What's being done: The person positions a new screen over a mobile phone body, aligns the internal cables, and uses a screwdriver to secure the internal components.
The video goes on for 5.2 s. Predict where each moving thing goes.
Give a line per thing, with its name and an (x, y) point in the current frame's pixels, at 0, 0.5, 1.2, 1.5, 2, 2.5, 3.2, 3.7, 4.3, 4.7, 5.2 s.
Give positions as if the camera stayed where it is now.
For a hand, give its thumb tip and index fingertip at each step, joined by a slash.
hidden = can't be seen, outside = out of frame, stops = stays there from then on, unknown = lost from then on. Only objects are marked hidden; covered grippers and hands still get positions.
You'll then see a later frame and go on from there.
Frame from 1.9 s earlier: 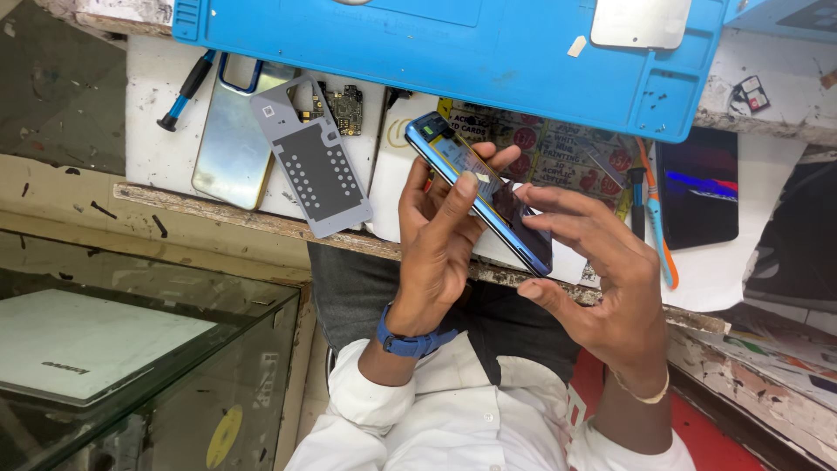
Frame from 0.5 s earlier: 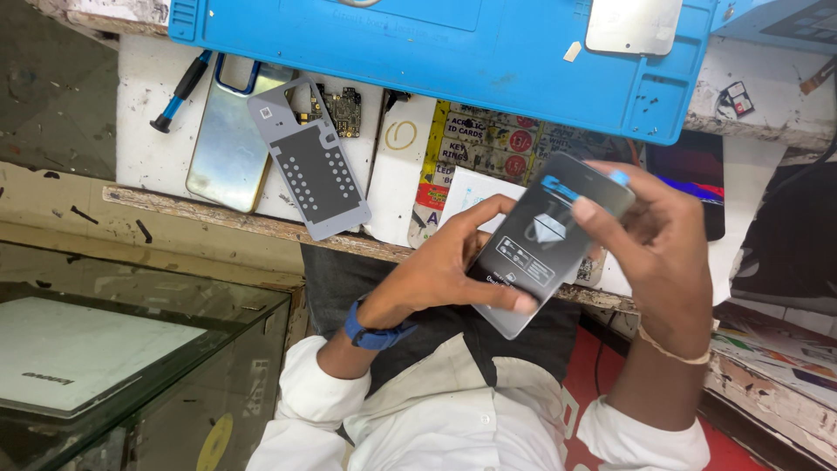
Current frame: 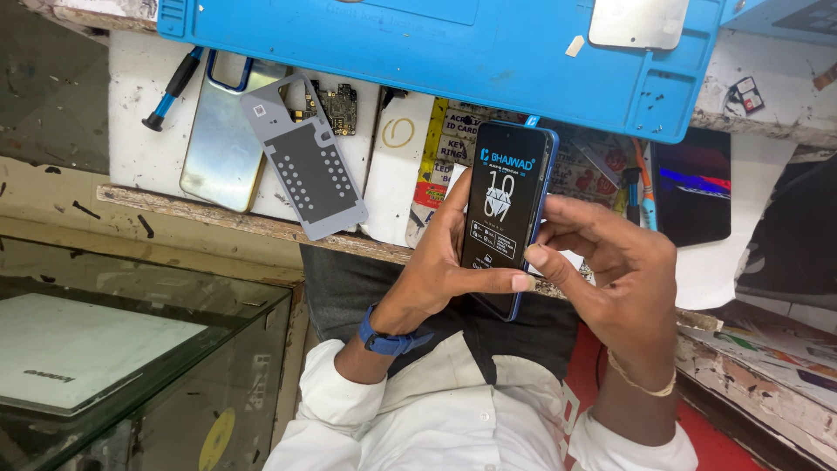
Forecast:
blue smartphone with replacement screen: (507, 217) (504, 220) (504, 226) (505, 208) (503, 197) (510, 200) (500, 220) (488, 230) (491, 230) (497, 238) (504, 245)
left hand: (524, 282)/(513, 170) (527, 259)/(487, 165) (471, 220)/(483, 201) (460, 205)/(479, 183) (458, 203)/(475, 191) (467, 201)/(483, 191) (479, 209)/(491, 173) (447, 185)/(518, 183) (452, 192)/(508, 180) (471, 215)/(512, 180) (497, 249)/(518, 196)
right hand: (533, 250)/(544, 197) (531, 238)/(540, 195) (535, 246)/(542, 206) (512, 243)/(544, 181) (472, 247)/(542, 170) (477, 246)/(547, 174) (526, 155)/(528, 116) (526, 148)/(522, 142) (531, 155)/(531, 144) (522, 173)/(519, 160) (542, 199)/(541, 170)

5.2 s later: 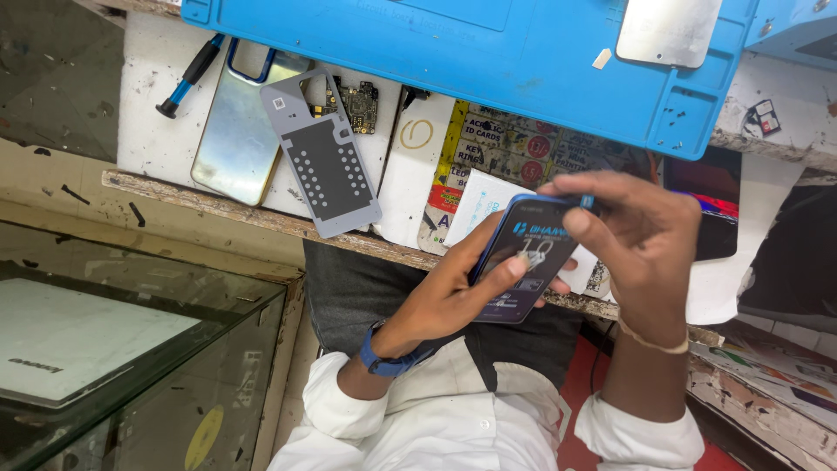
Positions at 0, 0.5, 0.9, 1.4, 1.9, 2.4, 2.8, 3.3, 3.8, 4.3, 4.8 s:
blue smartphone with replacement screen: (526, 258) (558, 257) (555, 242) (492, 217) (492, 218) (500, 218) (504, 217) (499, 219) (500, 223) (505, 224) (508, 226)
left hand: (520, 262)/(539, 209) (527, 271)/(562, 238) (520, 251)/(537, 219) (471, 205)/(489, 181) (520, 256)/(500, 163) (522, 265)/(500, 169) (517, 269)/(493, 168) (513, 263)/(493, 170) (519, 256)/(501, 176) (516, 265)/(502, 178) (515, 274)/(503, 182)
right hand: (568, 215)/(568, 186) (582, 269)/(609, 246) (574, 257)/(603, 227) (522, 286)/(546, 254) (525, 289)/(538, 257) (543, 263)/(554, 238) (536, 229)/(547, 223) (526, 233)/(536, 219) (533, 250)/(546, 228) (534, 255)/(549, 246) (538, 248)/(553, 240)

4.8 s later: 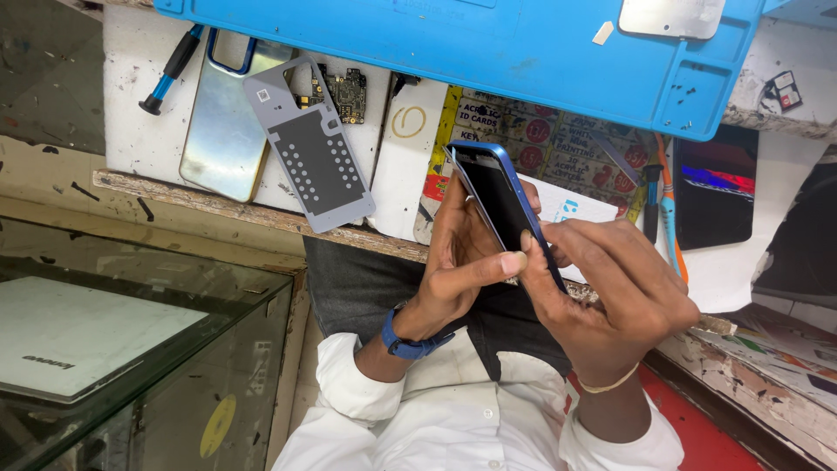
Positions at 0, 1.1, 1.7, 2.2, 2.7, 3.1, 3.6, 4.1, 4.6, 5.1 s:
blue smartphone with replacement screen: (505, 213) (495, 226) (503, 232) stops
left hand: (512, 264)/(500, 165) (530, 259)/(497, 182) (537, 262)/(488, 163) (547, 262)/(491, 151) (543, 260)/(485, 151) (540, 256)/(469, 138) (538, 257)/(469, 140) (542, 260)/(473, 142) (544, 261)/(473, 143) (542, 258)/(469, 148)
right hand: (537, 236)/(553, 228) (541, 241)/(553, 218) (547, 245)/(561, 221) (550, 247)/(563, 222) (549, 246)/(563, 221) (543, 243)/(553, 198) (543, 248)/(557, 203) (544, 246)/(560, 200) (547, 246)/(565, 185) (543, 248)/(561, 188)

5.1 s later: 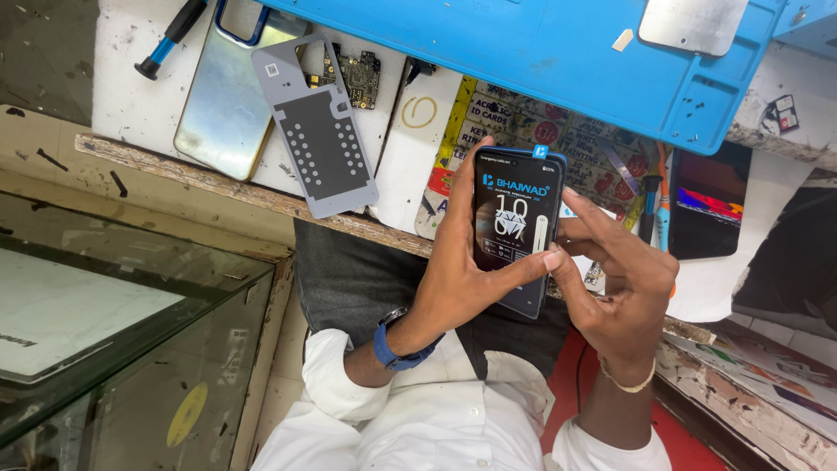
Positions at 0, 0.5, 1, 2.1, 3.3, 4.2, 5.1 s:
blue smartphone with replacement screen: (515, 232) (511, 231) (518, 234) (521, 223) (549, 215) (550, 228) (540, 224)
left hand: (554, 257)/(487, 144) (550, 257)/(493, 144) (548, 262)/(502, 147) (530, 233)/(490, 159) (497, 176)/(505, 163) (532, 223)/(533, 166) (462, 238)/(488, 201)
right hand: (550, 248)/(574, 190) (552, 252)/(568, 225) (553, 256)/(575, 230) (537, 258)/(558, 224) (605, 290)/(604, 203) (574, 269)/(587, 233) (564, 263)/(565, 249)

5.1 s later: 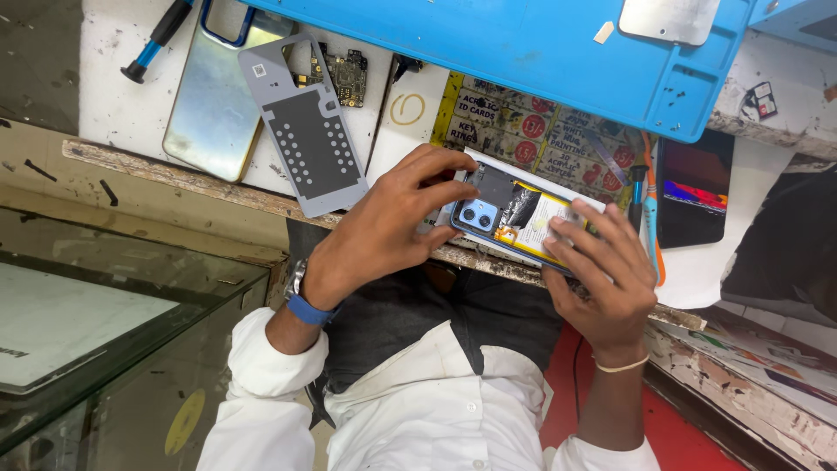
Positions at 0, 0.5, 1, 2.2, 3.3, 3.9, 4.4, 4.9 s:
blue smartphone with replacement screen: (526, 218) (521, 218) (518, 210) (519, 204) (520, 207) (516, 200) (530, 207) (530, 207)
left hand: (449, 235)/(473, 198) (453, 237)/(472, 199) (459, 243)/(473, 185) (465, 247)/(476, 161) unknown
right hand: (550, 257)/(550, 242) (544, 268)/(548, 235) (544, 265)/(555, 219) (537, 256)/(558, 209) (537, 262)/(559, 213) (538, 258)/(561, 208) (624, 272)/(635, 222) (748, 285)/(735, 265)

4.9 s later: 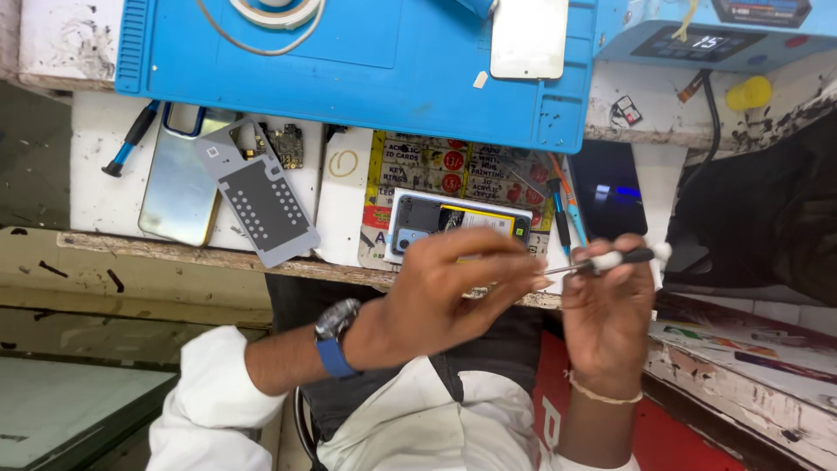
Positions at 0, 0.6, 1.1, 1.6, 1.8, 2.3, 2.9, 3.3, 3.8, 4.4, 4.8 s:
blue smartphone with replacement screen: (460, 225) (460, 225) (460, 225) (460, 225) (460, 225) (460, 225) (460, 225) (460, 225) (460, 225) (441, 235) (442, 237)
black and white precision screwdriver: (615, 260) (634, 271) (626, 269) (616, 266) (609, 266) (571, 261) (595, 274) (589, 285) (577, 286) (551, 248) (537, 249)
left hand: (534, 285)/(536, 262) (565, 117)/(551, 119) (558, 112)/(562, 98) (584, 97)/(574, 85) (571, 120)/(552, 116) (450, 243)/(442, 239) (501, 279)/(487, 267) (503, 287)/(493, 275) (500, 286)/(490, 276) (480, 260)/(490, 239) (480, 263)/(488, 238)
right hand: (627, 270)/(617, 255) (640, 274)/(638, 266) (630, 271)/(630, 267) (611, 267)/(613, 259) (607, 264)/(606, 257) (571, 255)/(565, 253) (563, 269)/(612, 250) (563, 276)/(640, 289) (548, 274)/(631, 285) (526, 245)/(583, 250) (516, 247)/(570, 243)

